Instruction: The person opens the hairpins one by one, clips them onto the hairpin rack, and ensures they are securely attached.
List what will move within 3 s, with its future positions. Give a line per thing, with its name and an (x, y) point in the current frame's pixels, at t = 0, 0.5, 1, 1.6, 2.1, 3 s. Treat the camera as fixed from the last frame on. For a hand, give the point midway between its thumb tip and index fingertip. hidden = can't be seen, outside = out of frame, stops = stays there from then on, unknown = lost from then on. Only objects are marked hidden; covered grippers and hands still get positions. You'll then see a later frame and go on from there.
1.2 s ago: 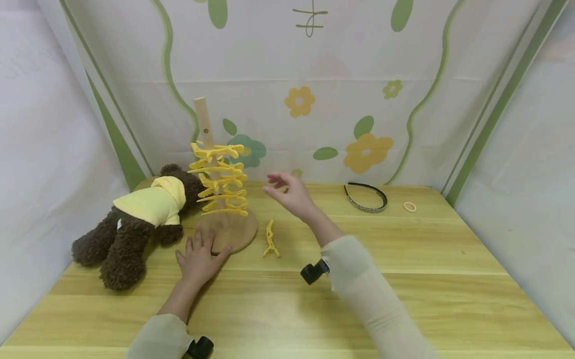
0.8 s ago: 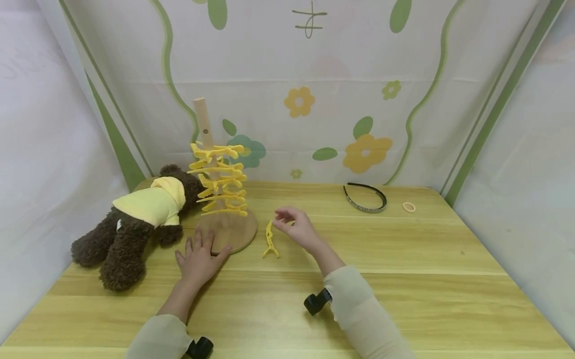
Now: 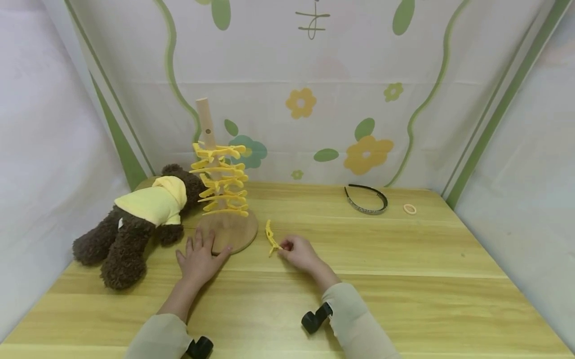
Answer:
yellow hair clip: (271, 238) (280, 238) (284, 236) (296, 205) (288, 158) (230, 134)
right hand: (278, 252) (290, 245) (296, 241) (312, 207) (306, 159) (255, 130)

